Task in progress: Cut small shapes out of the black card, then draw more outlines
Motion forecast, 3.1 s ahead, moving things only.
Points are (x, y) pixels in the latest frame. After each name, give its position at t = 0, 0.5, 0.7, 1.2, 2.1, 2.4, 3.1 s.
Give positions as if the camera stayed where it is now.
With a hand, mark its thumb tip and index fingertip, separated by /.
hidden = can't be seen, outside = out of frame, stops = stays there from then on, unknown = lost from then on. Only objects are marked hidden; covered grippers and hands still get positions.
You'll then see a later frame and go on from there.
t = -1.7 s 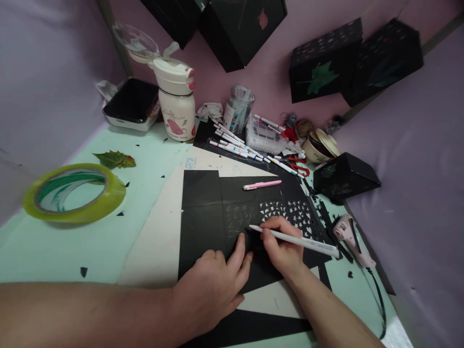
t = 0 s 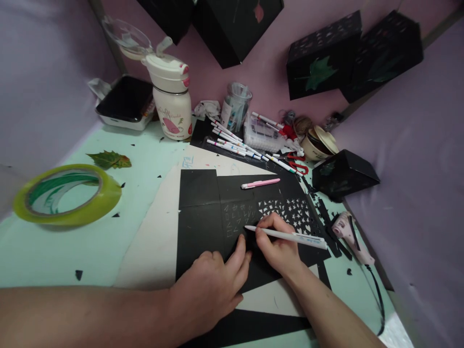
white pen: (285, 236) (286, 235) (285, 235) (309, 243) (286, 236) stops
right hand: (257, 228)/(261, 234) (257, 228)/(262, 234) (258, 228)/(262, 234) (276, 226)/(279, 234) (259, 224)/(257, 234) (259, 225)/(257, 235) (256, 229)/(254, 239)

